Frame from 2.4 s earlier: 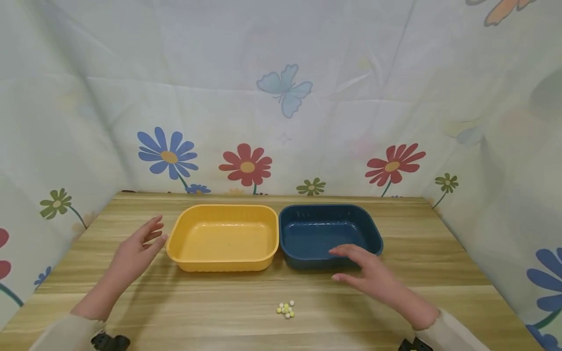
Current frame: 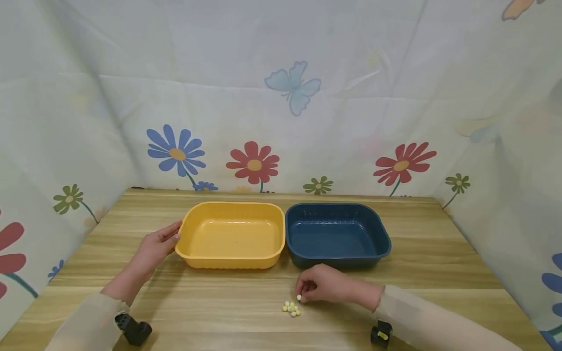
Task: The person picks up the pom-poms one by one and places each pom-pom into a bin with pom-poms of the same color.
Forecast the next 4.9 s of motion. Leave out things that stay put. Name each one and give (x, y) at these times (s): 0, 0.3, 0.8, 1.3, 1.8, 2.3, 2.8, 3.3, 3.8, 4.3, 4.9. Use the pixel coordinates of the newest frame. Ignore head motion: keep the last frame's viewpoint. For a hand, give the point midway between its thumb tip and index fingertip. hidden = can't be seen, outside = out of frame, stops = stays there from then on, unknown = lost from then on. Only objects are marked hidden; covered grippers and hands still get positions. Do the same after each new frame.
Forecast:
white pom-pom: (299, 297) (300, 291) (304, 276) (306, 259) (308, 237) (306, 218) (301, 215) (299, 217) (296, 222) (296, 230) (296, 235)
right hand: (294, 295) (296, 290) (300, 275) (302, 260) (303, 237) (301, 219) (297, 215) (295, 217) (292, 222) (292, 229) (293, 234)

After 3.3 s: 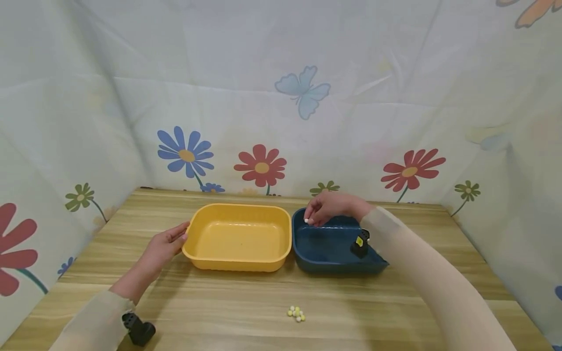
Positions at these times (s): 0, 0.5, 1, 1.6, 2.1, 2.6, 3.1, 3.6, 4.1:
white pom-pom: (306, 220) (303, 225) (302, 233) (303, 238) stops
right hand: (301, 220) (298, 225) (299, 232) (299, 237) (298, 238) (299, 235) (300, 226) (306, 252) (305, 286)

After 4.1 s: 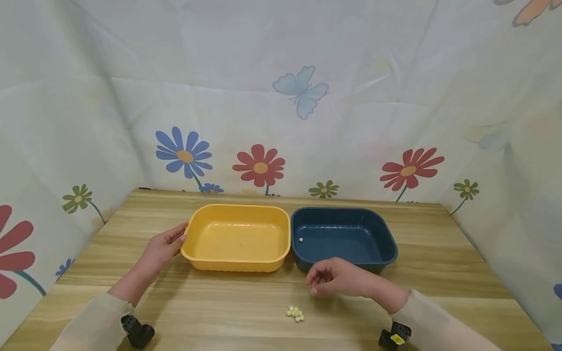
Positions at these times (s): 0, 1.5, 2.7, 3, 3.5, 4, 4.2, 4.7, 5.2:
yellow pom-pom: (302, 318) (300, 320) (296, 290) (287, 263) (262, 224) (240, 216) (235, 217) (227, 225) (221, 234)
right hand: (304, 286) (296, 317) (292, 290) (282, 263) (258, 225) (238, 217) (232, 217) (225, 225) (219, 234)

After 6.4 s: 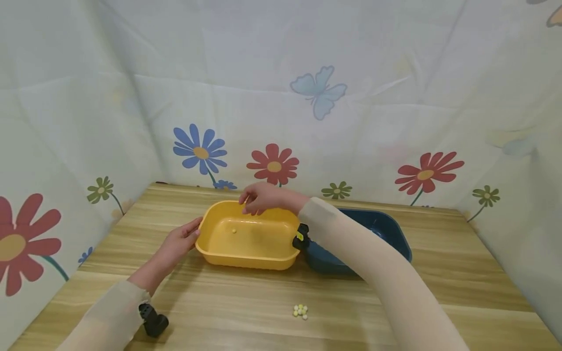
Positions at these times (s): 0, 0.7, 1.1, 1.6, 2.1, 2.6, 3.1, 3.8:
yellow pom-pom: (305, 312) (305, 312) (305, 312) (305, 312) (304, 311) (304, 309) (309, 301) (306, 270)
right hand: (238, 210) (284, 238) (302, 280) (303, 306) (299, 309) (300, 307) (304, 301) (300, 270)

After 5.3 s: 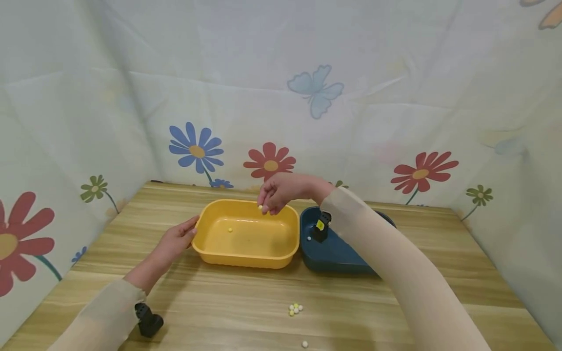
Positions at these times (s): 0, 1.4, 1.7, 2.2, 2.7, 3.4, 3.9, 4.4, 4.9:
yellow pom-pom: (261, 208) (234, 236) (232, 240) (228, 245) stops
right hand: (257, 208) (230, 233) (228, 238) (227, 241) (227, 226) (266, 233) (300, 285) (302, 331) (302, 339)

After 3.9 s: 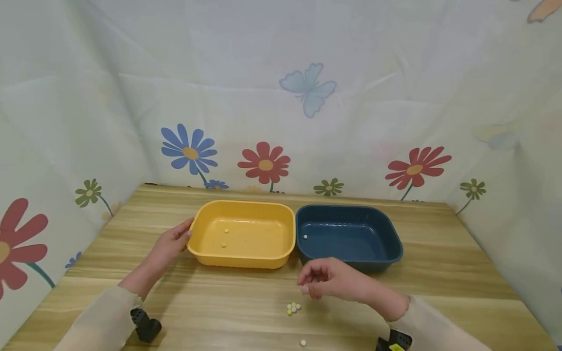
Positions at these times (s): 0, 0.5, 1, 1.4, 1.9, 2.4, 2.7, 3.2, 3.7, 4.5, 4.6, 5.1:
white pom-pom: (303, 342) (303, 342) (303, 342) (302, 348) (302, 349) (305, 334) (311, 304) (327, 246) (332, 225) (322, 227) (322, 229) (318, 234)
right hand: (295, 285) (299, 330) (299, 338) (298, 339) (297, 345) (300, 332) (307, 303) (321, 247) (326, 225) (318, 227) (316, 228) (314, 234)

